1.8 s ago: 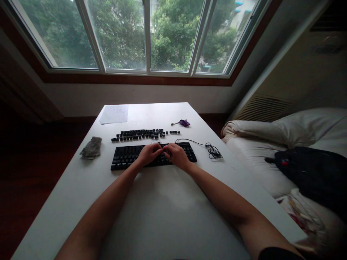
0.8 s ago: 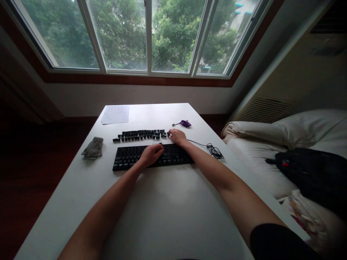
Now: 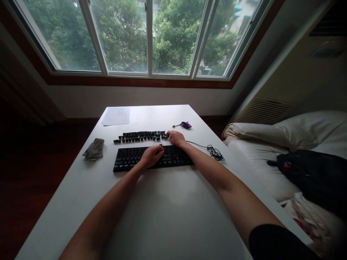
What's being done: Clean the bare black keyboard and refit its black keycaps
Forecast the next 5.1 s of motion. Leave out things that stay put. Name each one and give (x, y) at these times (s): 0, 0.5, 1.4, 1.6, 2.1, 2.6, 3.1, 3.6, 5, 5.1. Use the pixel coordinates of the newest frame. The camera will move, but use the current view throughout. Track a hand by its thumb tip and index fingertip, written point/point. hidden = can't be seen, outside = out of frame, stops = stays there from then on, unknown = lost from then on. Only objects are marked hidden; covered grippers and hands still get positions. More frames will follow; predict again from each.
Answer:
thin metal pick tool: hidden hidden hidden hidden hidden (187, 133) (188, 137) (184, 140) (194, 141) (195, 141)
small red keycap puller: hidden hidden hidden hidden hidden (180, 141) (182, 145) (179, 148) (185, 149) (185, 149)
right hand: (169, 138)/(167, 135) (170, 139)/(169, 136) (170, 139)/(169, 136) (170, 138)/(169, 136) (173, 136)/(173, 137) (182, 130)/(181, 139) (180, 136)/(182, 145) (176, 140)/(179, 148) (187, 138)/(185, 146) (186, 139)/(185, 147)

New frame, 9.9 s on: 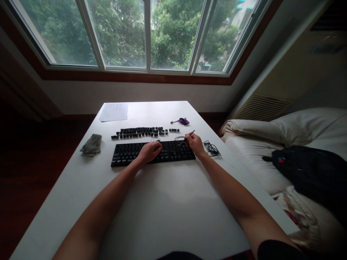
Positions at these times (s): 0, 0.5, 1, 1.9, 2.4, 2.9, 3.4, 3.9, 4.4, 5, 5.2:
thin metal pick tool: (191, 134) (178, 143) (175, 143) stops
right hand: (186, 134)/(186, 140) (174, 143)/(172, 145) (172, 146)/(170, 148) stops

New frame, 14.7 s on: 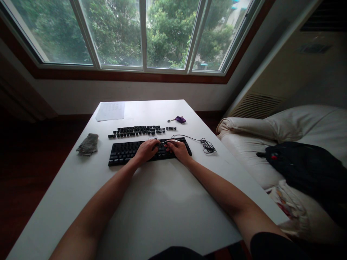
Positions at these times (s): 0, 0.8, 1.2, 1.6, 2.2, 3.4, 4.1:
thin metal pick tool: (168, 142) (171, 140) (175, 138) (170, 141) (168, 144) (168, 126) (169, 126)
right hand: (169, 143)/(166, 143) (170, 142)/(167, 140) (172, 140)/(170, 140) (169, 144)/(166, 145) (163, 148)/(164, 148) (168, 130)/(169, 131) (168, 130)/(170, 131)

